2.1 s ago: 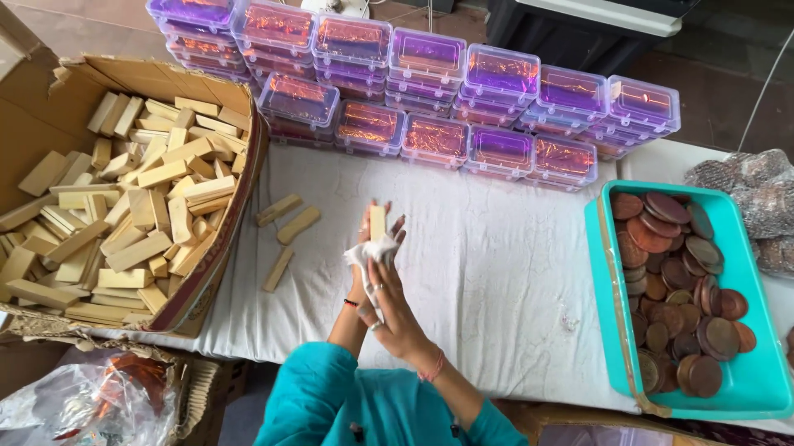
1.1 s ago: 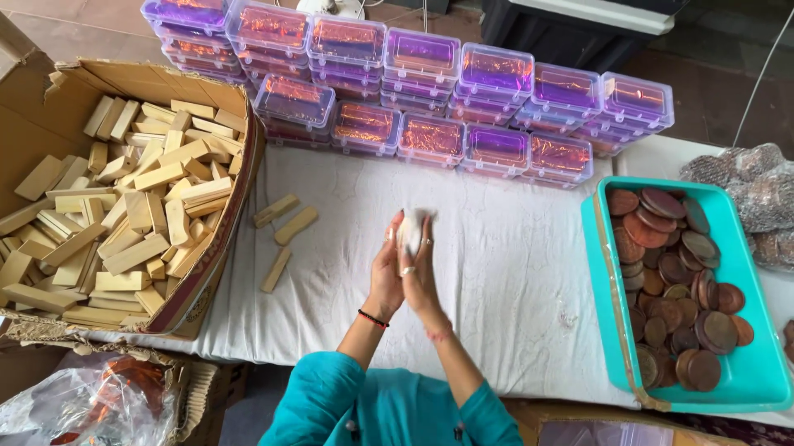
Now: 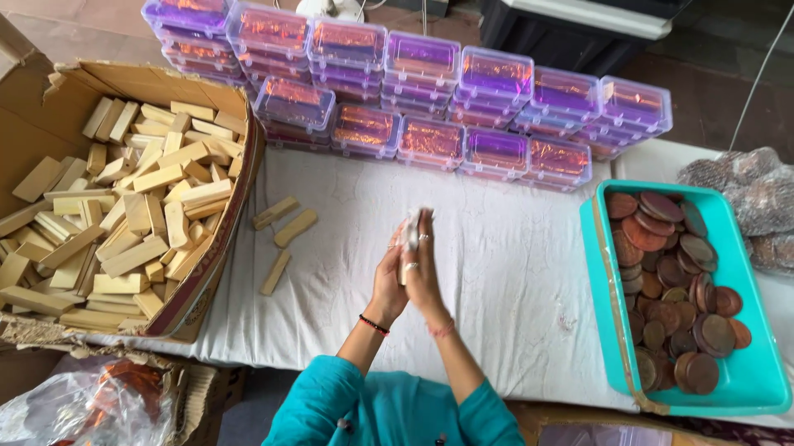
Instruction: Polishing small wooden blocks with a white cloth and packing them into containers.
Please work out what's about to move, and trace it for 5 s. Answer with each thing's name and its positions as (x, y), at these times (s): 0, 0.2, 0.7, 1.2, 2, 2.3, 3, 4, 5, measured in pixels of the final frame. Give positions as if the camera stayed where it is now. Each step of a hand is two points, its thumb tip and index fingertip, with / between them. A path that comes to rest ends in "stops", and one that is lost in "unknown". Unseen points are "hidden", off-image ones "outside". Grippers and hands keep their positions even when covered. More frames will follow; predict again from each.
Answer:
white cloth: (412, 230) (364, 273) (418, 232) (365, 250) (380, 235) (391, 239) (383, 243) (397, 238) (375, 245)
small pale wooden block: (403, 260) (385, 235) (393, 247) (370, 222) (387, 207) (374, 217) hidden (389, 272) hidden
left hand: (398, 242)/(408, 221) (373, 235)/(383, 215) (385, 232)/(391, 213) (364, 221)/(372, 199) (375, 230)/(384, 210) (372, 229)/(377, 205) (387, 240)/(397, 228) (382, 250)/(393, 256) (376, 238)/(395, 228)
right hand: (401, 251)/(416, 218) (371, 287)/(376, 248) (419, 251)/(423, 226) (364, 291)/(371, 249) (371, 269)/(382, 231) (400, 269)/(394, 230) (390, 246)/(384, 216) (404, 232)/(398, 225) (400, 268)/(393, 251)

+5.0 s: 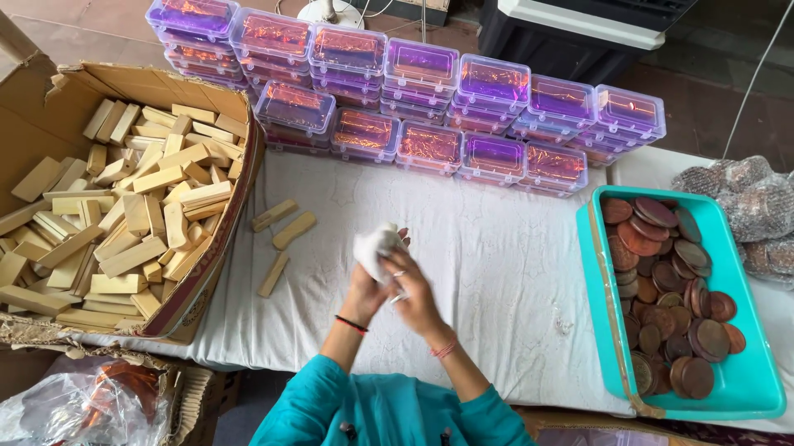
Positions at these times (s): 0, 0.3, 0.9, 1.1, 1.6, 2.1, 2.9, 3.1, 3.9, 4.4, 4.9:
white cloth: (373, 249) (371, 250) (389, 275) (398, 232) (386, 236) (406, 221) (413, 233) (393, 246) (413, 255) (372, 251) (365, 252)
small pale wooden block: hidden hidden (361, 235) (385, 249) (389, 244) (394, 238) (413, 263) (378, 237) (402, 285) (389, 282) (378, 279)
left hand: (373, 242)/(393, 232) (353, 237)/(372, 217) (346, 224)/(359, 205) (376, 240)/(390, 224) (367, 242)/(390, 233) (389, 244)/(390, 224) (411, 256)/(408, 249) (375, 242)/(372, 223) (399, 259)/(419, 271) (364, 250)/(373, 235) (351, 245)/(370, 234)
right hand: (398, 271)/(391, 254) (384, 279)/(378, 258) (402, 288)/(399, 273) (387, 269)/(392, 238) (379, 282)/(389, 243) (389, 266)/(398, 231) (431, 237)/(427, 238) (398, 269)/(398, 246) (426, 233)/(418, 236) (376, 286)/(366, 272) (382, 302)/(370, 292)

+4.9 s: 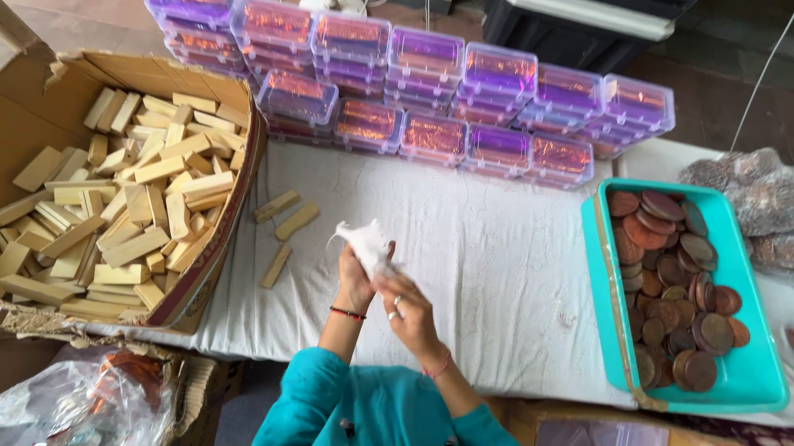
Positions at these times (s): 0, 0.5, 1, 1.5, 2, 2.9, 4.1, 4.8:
white cloth: (368, 245) (372, 244) (405, 289) (485, 316) (467, 290) (415, 278) (400, 264) (397, 273)
small pale wooden block: (381, 273) (371, 270) (400, 300) (391, 214) (392, 197) stops
small pale wooden block: (275, 265) (275, 265) (275, 265) (275, 265) (275, 265) (329, 273) hidden hidden
left hand: (355, 238)/(374, 228) (358, 243)/(375, 239) (383, 274)/(400, 276) (394, 228)/(386, 203) (381, 220)/(369, 192) (332, 269)/(319, 243) (362, 238)/(412, 235) (368, 234)/(417, 248)
right hand: (385, 295)/(373, 285) (408, 272)/(403, 258) (405, 294)/(401, 280) (502, 313)/(512, 312) (470, 307)/(476, 289) (426, 281)/(428, 261) (417, 280)/(405, 266) (402, 286)/(407, 263)

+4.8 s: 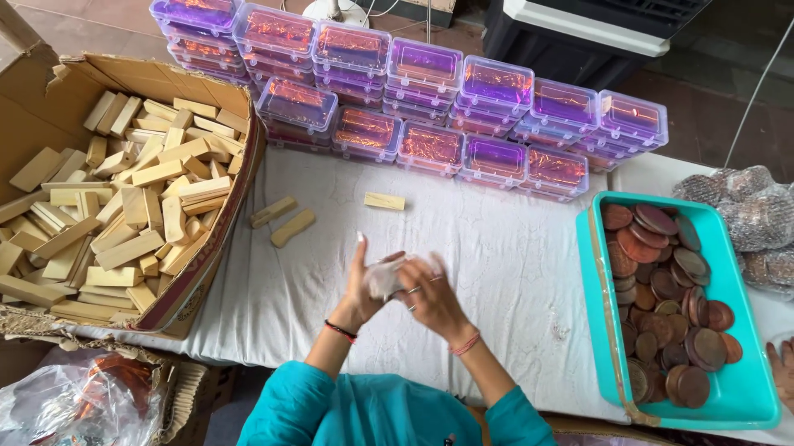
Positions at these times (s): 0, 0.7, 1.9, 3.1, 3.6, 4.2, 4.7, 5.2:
white cloth: (387, 279) (399, 255) (398, 246) (447, 236) (428, 248) (401, 234) (392, 266) (394, 250)
small pale wooden block: hidden (376, 275) hidden hidden hidden hidden (397, 229) (381, 235)
left hand: (358, 239)/(408, 255) (341, 239)/(391, 241) (362, 228)/(402, 219) (428, 263)/(424, 266) (404, 246)/(411, 243) (398, 244)/(407, 227) (378, 234)/(391, 215) (374, 238)/(390, 236)
right hand: (392, 292)/(397, 269) (396, 279)/(391, 259) (399, 264)/(395, 249) (444, 219)/(444, 219) (434, 237)/(439, 230) (411, 262)/(421, 235) (395, 283)/(387, 271) (396, 274)/(392, 251)

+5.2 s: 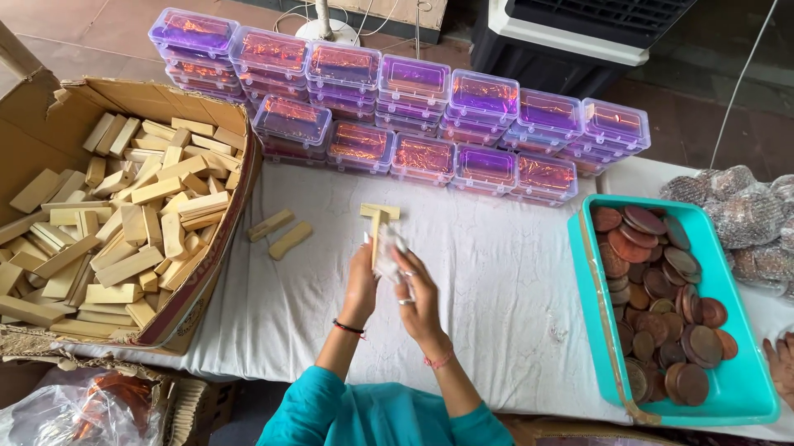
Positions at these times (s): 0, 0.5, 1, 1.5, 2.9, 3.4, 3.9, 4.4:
white cloth: (391, 254) (391, 274) (387, 264) (377, 240) (393, 256) (422, 243) (404, 267) (417, 239)
small pale wooden block: (377, 242) (368, 253) (360, 259) hidden hidden (408, 263) (388, 264) hidden
left hand: (370, 244)/(386, 242) (365, 243)/(373, 239) (350, 239)/(362, 245) (371, 241)/(391, 228) (375, 246)/(386, 231) (390, 251)/(403, 230) (368, 251)/(390, 233) (371, 251)/(405, 243)
right hand: (393, 278)/(389, 255) (390, 278)/(391, 264) (381, 291)/(379, 271) (382, 279)/(374, 252) (385, 286)/(387, 260) (401, 269)/(415, 242) (401, 292)/(402, 278) (397, 270)/(391, 245)

